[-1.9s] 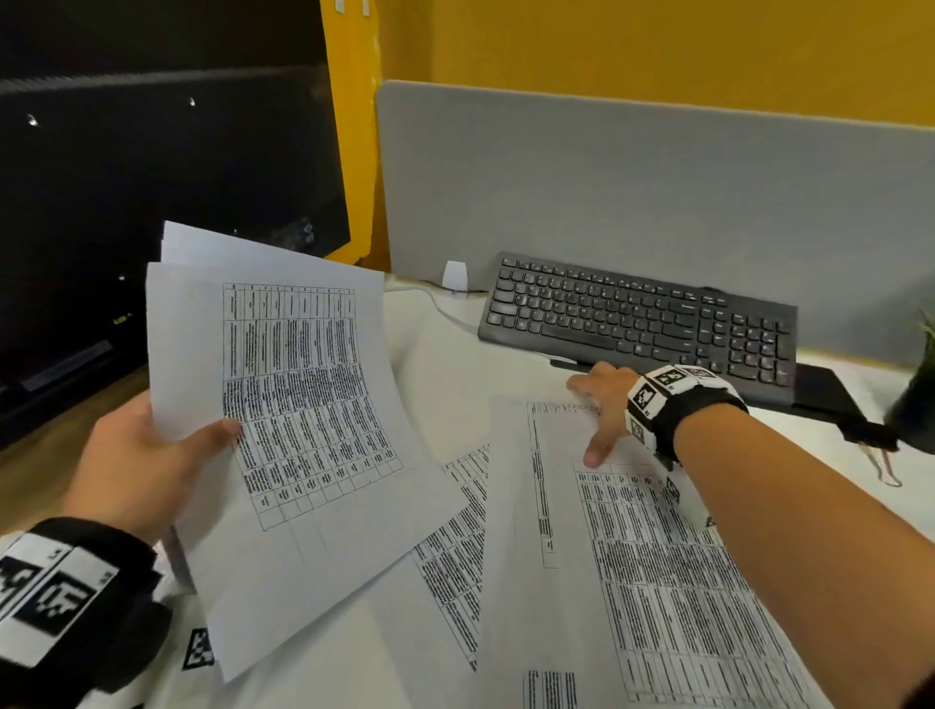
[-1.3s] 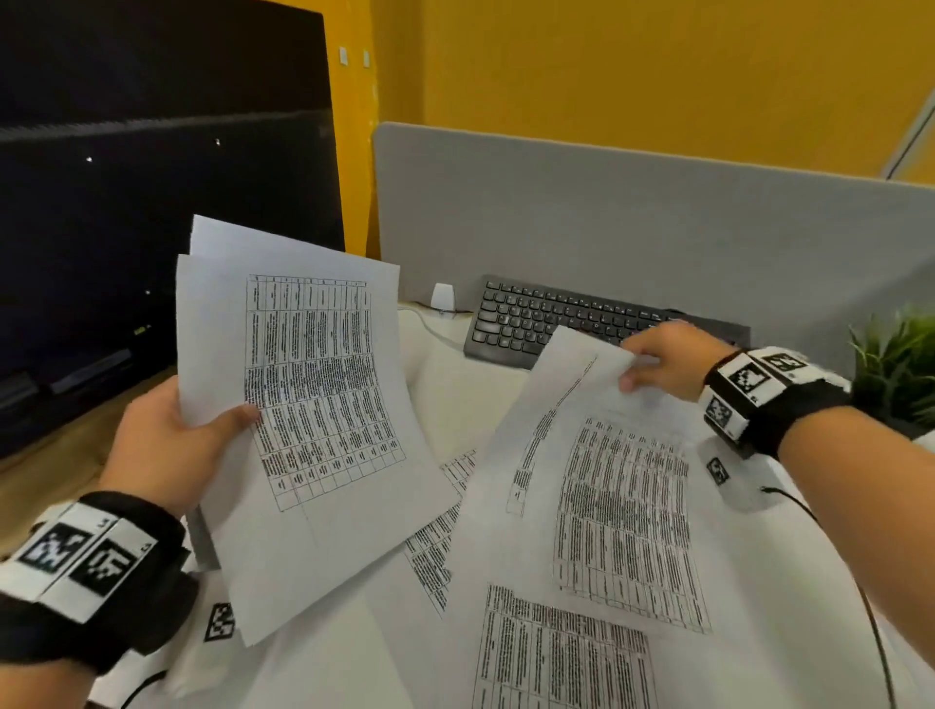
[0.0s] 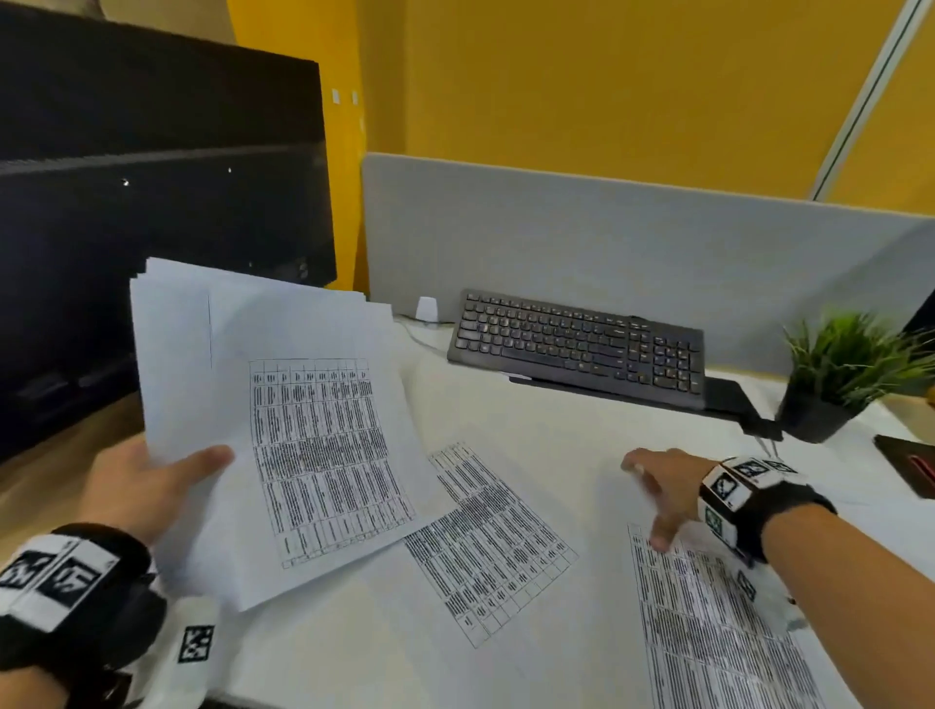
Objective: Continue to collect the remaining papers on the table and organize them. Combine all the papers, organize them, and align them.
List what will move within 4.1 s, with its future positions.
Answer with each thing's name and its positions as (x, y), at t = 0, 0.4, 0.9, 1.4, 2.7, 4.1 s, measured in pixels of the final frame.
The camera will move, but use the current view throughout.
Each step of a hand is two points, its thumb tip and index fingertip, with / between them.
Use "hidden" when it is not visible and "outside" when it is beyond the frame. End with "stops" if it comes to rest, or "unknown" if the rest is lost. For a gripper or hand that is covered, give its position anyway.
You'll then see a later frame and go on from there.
stack of printed papers: (278, 436) (282, 428) (252, 434) (262, 422) (594, 428) (798, 488)
printed sheet with table and heading: (314, 446) (311, 442) (277, 450) (290, 433) hidden hidden
printed sheet with table: (716, 621) (686, 586) (541, 546) (609, 549) hidden hidden
left hand: (231, 446)/(208, 430) (232, 440)/(213, 427) (192, 438)/(174, 435) (194, 433)/(182, 422) (526, 398)/(502, 358) (582, 433)/(588, 422)
right hand: (643, 558)/(622, 470) (653, 489)/(621, 452) (478, 483)/(435, 445) (540, 466)/(537, 433) (600, 309)/(635, 200) outside

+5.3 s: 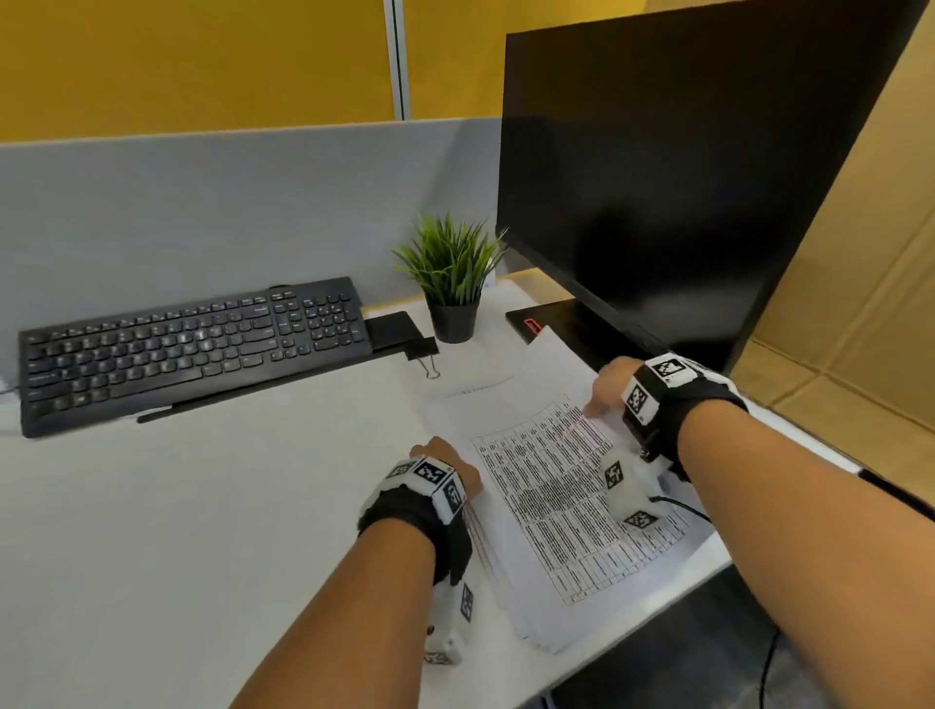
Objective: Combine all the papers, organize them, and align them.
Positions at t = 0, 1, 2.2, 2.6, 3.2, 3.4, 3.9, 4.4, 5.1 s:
stack of printed papers: (562, 490) (56, 488) (92, 424) (105, 513) (42, 557) (72, 538) (76, 469) (49, 490) outside
left hand: (476, 482)/(451, 475) outside outside outside outside outside outside outside outside
right hand: (574, 398)/(602, 383) (184, 440)/(203, 390) (212, 433)/(278, 353) (219, 430)/(245, 398) (69, 470)/(25, 423) (133, 394)/(119, 396) (189, 378)/(189, 341) (153, 406)/(204, 347) (134, 428)/(122, 421)

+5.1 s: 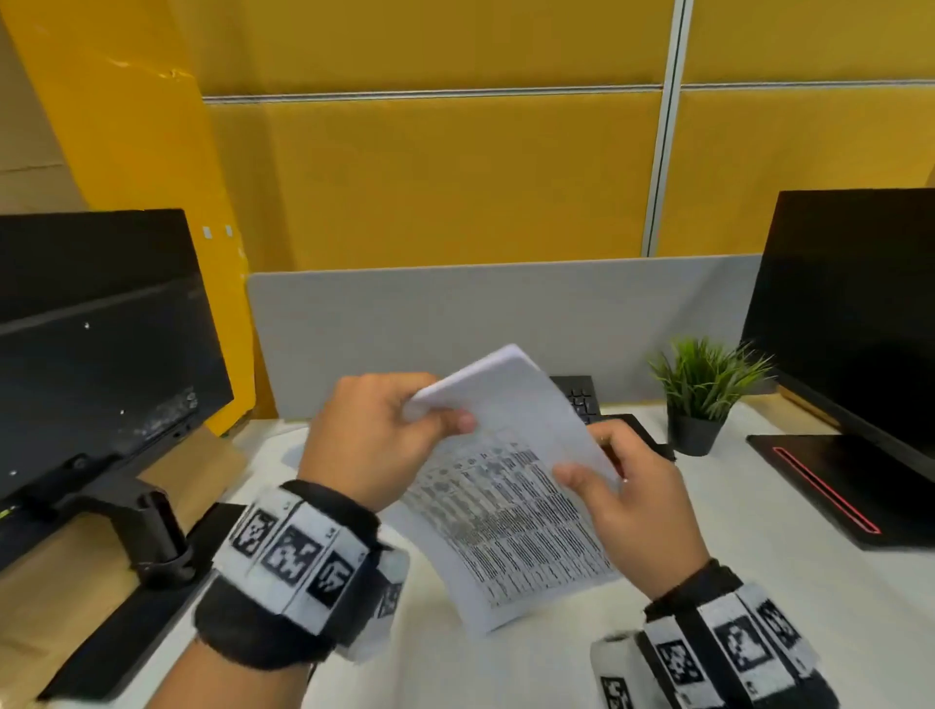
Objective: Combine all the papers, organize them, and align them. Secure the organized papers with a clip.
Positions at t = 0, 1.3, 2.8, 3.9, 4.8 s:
stack of printed papers: (489, 497) (492, 476) (505, 458) (504, 495) (512, 495)
black binder clip: (665, 453) hidden hidden (550, 398) (507, 433)
left hand: (479, 413)/(463, 401) (431, 416)/(338, 373) (447, 392)/(444, 394) (459, 407)/(450, 423) (456, 400)/(448, 405)
right hand: (555, 467)/(566, 461) (554, 448)/(563, 417) (648, 464)/(651, 451) (456, 424)/(536, 375) (512, 445)/(509, 397)

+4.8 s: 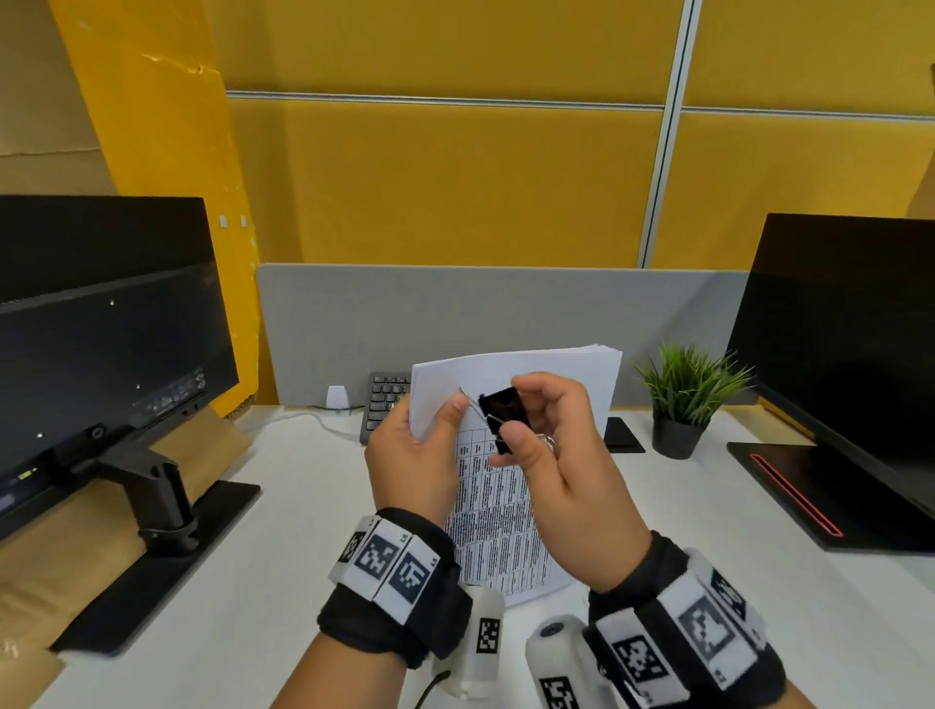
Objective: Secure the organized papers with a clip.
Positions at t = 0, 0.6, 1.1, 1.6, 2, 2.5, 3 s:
stack of printed papers: (504, 475) (548, 483) (535, 486) (533, 487) (531, 501) (526, 485) (596, 511)
black binder clip: (504, 414) (506, 413) (559, 364) (533, 381) (516, 381) (501, 379) (543, 363)
left hand: (457, 387)/(450, 392) (492, 411)/(499, 408) (500, 401)/(494, 397) (500, 408)/(491, 404) (484, 410)/(476, 405) (456, 404)/(454, 404) (459, 443)/(452, 418)
right hand: (508, 425)/(507, 383) (507, 421)/(488, 387) (551, 372)/(567, 326) (526, 385)/(523, 313) (525, 407)/(499, 315) (582, 402)/(636, 289) (655, 457)/(652, 433)

